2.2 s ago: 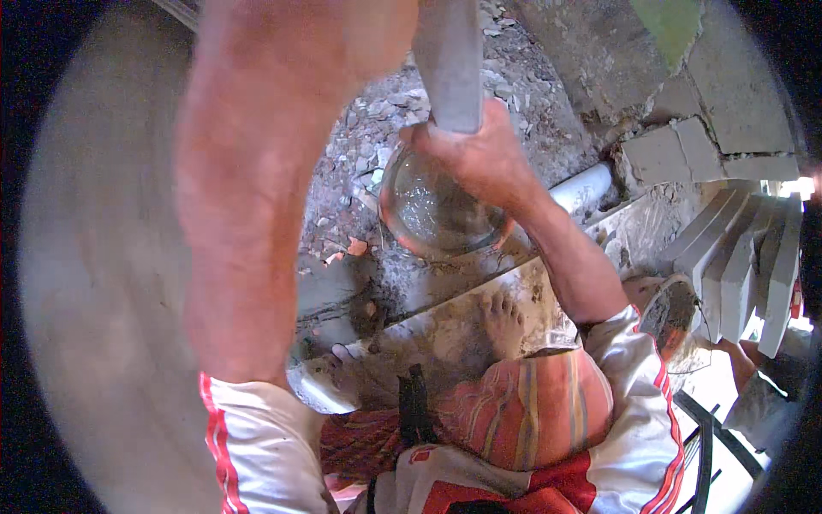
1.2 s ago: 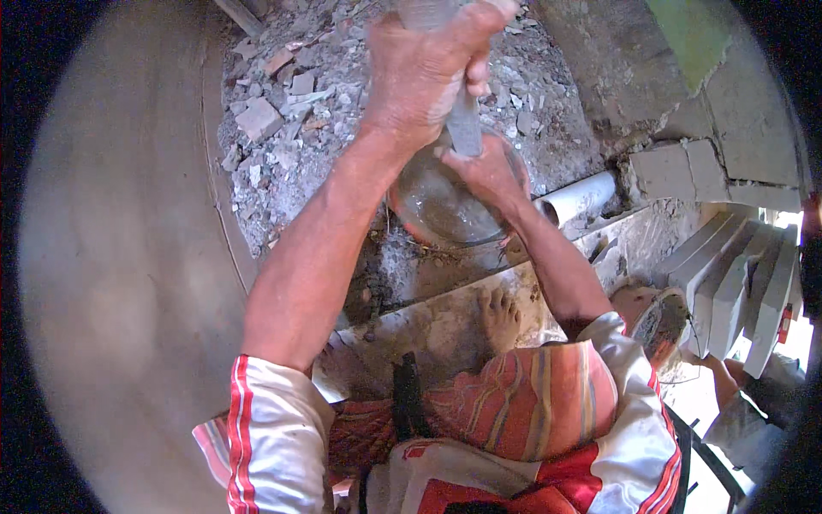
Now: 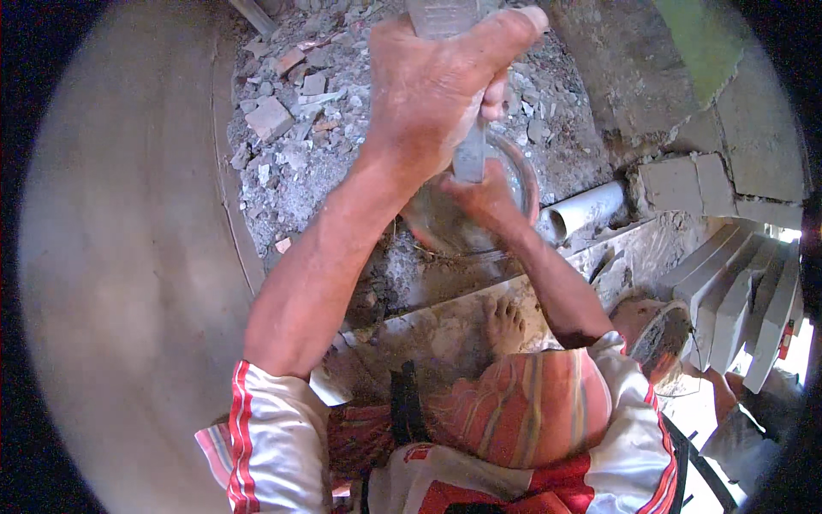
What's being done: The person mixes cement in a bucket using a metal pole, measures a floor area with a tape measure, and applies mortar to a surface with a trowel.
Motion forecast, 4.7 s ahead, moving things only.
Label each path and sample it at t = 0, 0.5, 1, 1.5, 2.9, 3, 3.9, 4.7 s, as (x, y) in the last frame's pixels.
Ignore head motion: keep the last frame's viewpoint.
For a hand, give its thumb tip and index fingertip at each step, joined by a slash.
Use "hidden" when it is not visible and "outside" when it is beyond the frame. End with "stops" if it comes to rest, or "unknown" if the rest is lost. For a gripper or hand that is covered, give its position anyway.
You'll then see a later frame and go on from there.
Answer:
grey rectangular metal pole: (470, 154) (440, 128) (481, 154) (443, 143) (454, 151) (449, 156) (435, 156) (424, 143)
left hand: (530, 12)/(508, 40) (492, 9)/(472, 46) (544, 31)/(523, 65) (522, 30)/(495, 65) (482, 59)/(454, 92) (477, 37)/(451, 77) (476, 21)/(449, 68) (472, 19)/(453, 54)
right hand: (434, 177)/(439, 174) (405, 146)/(413, 147) (447, 177)/(451, 170) (407, 154)/(413, 156) (440, 174)/(442, 166) (433, 183)/(437, 177) (412, 189)/(418, 188) (401, 176)/(409, 176)

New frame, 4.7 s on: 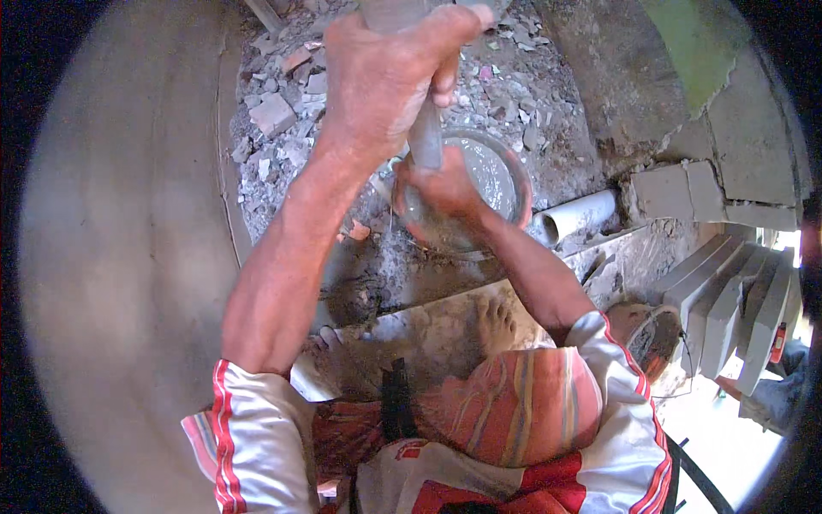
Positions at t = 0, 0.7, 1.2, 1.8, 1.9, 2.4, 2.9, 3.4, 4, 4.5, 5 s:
grey rectangular metal pole: (425, 139) (428, 156) (447, 133) (428, 128) (436, 96) (452, 149) (490, 69) (489, 85) (485, 106) (478, 102) (474, 86)
left hand: (478, 22)/(459, 53) (433, 49)/(412, 86) (494, 47)/(469, 77) outside unknown
right hand: (400, 173)/(408, 174) (423, 187)/(426, 186) (417, 145)/(419, 143) (405, 166)/(414, 169) (401, 142)/(417, 148) (420, 174)/(428, 164) (440, 127)/(453, 126) (441, 121)/(450, 124) (443, 137)/(448, 132) (436, 133)/(443, 133) (438, 130)/(445, 130)

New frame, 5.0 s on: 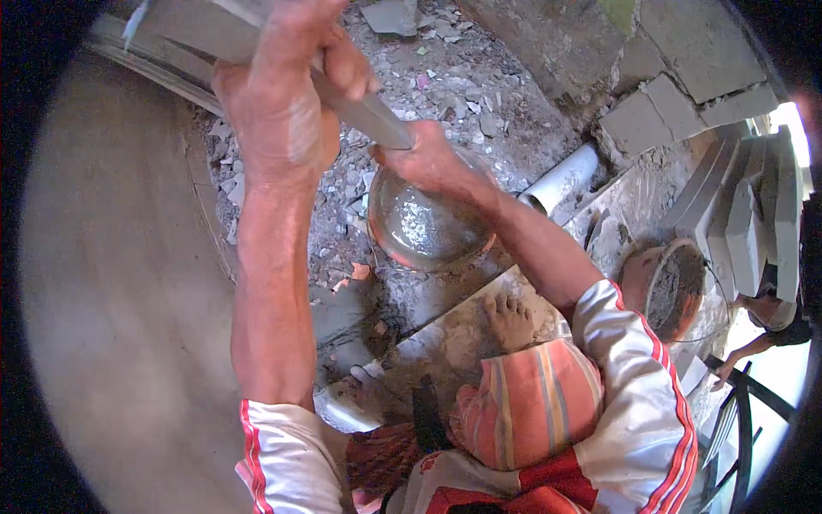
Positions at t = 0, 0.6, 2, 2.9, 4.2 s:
grey rectangular metal pole: (372, 120) (361, 134) (353, 121) (326, 154) (350, 155)
left hand: (322, 4)/(321, 51) (319, 15)/(320, 55) (290, 15)/(295, 61) (204, 66)/(218, 104) (313, 108)/(314, 116)
right hand: (376, 164)/(386, 159) (365, 180)/(376, 174) (361, 171)/(369, 165) (349, 196)/(354, 188) (445, 253)/(457, 236)

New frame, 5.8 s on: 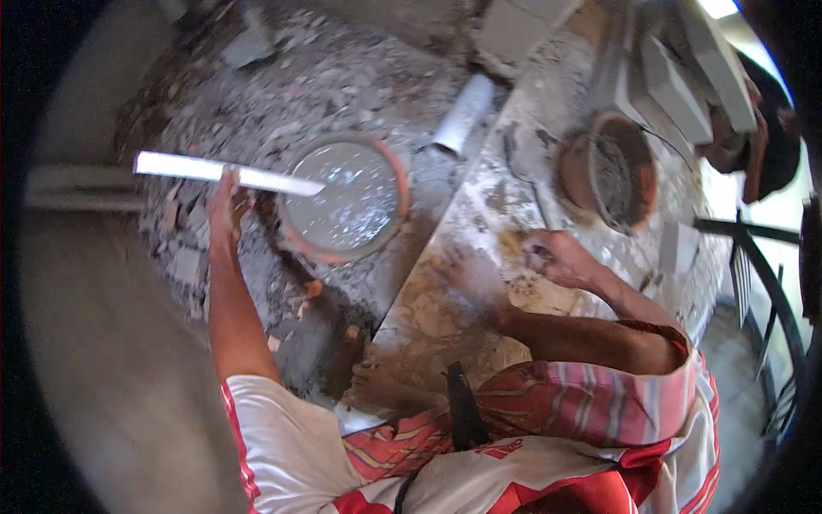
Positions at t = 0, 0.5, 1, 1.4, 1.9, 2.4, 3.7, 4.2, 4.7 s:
red tape measure: hidden hidden hidden hidden hidden hidden (740, 47) (612, 27) (478, 51)
left hand: (224, 172)/(233, 177) (145, 235)/(151, 235) (179, 264)/(187, 276) (179, 270)/(182, 284) (181, 280)/(185, 292) (183, 279)/(187, 291) (181, 271)/(176, 265) (122, 254)/(125, 256) (110, 323)/(136, 267)
right hand: (528, 263)/(524, 254) (548, 244)/(538, 231) (759, 88)/(756, 86) (757, 142)/(759, 153) (752, 129)/(755, 149) (756, 140)/(766, 170) (731, 53)/(726, 37) (458, 265)/(451, 257) (458, 258)/(452, 250)

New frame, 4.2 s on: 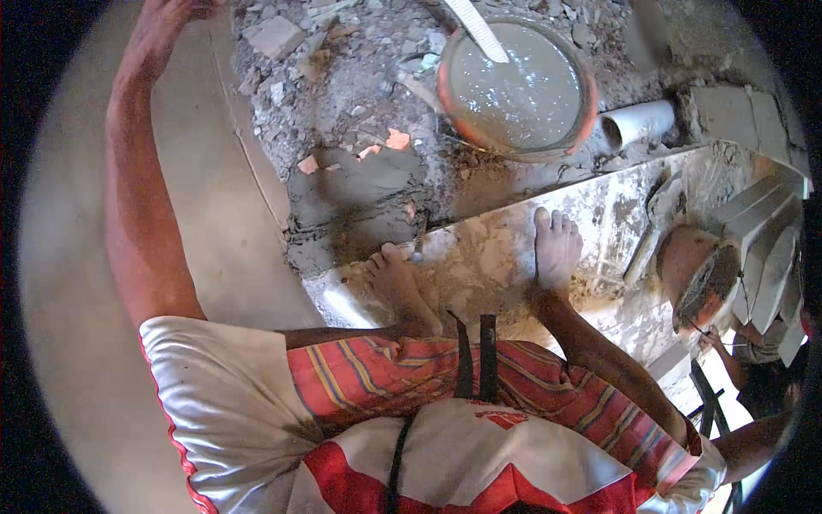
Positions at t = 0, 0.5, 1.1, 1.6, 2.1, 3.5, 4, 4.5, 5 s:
red tape measure: (800, 225) (725, 115) (482, 29) (381, 98) (540, 198) (541, 207) (538, 208) (531, 204) (531, 207)
right hand: (545, 227)/(544, 216) (549, 221)/(549, 210) (374, 48)/(360, 18) outside/(359, 67) (524, 190)/(465, 164) (536, 219)/(528, 199) (524, 223)/(520, 205) (524, 225)/(525, 204) (529, 226)/(515, 193)

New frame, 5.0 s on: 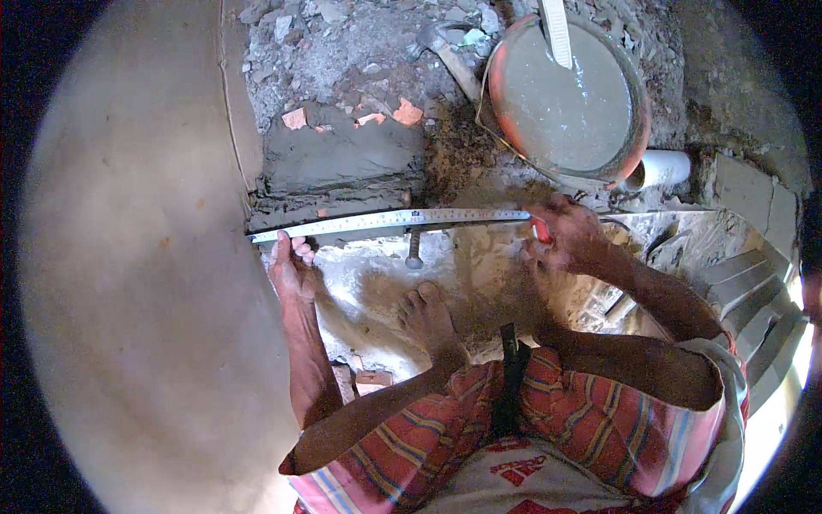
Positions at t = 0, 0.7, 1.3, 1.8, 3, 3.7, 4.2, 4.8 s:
red tape measure: (541, 227) (540, 223) (546, 221) (592, 259) (708, 362) (740, 414) (744, 371) (743, 363)
left hand: (277, 233)/(288, 236) (278, 234)/(287, 240) (280, 233)/(289, 237) (320, 243)/(329, 223) (397, 252)/(395, 231) (402, 254)/(401, 232) (393, 247)/(392, 224) (389, 245)/(390, 221)
right hand: (533, 247)/(528, 207) (529, 233)/(528, 203) (540, 239)/(530, 200) (581, 280)/(575, 246) (719, 382)/(733, 334) (742, 438)/(759, 407) (750, 396)/(757, 370) (754, 391)/(755, 361)

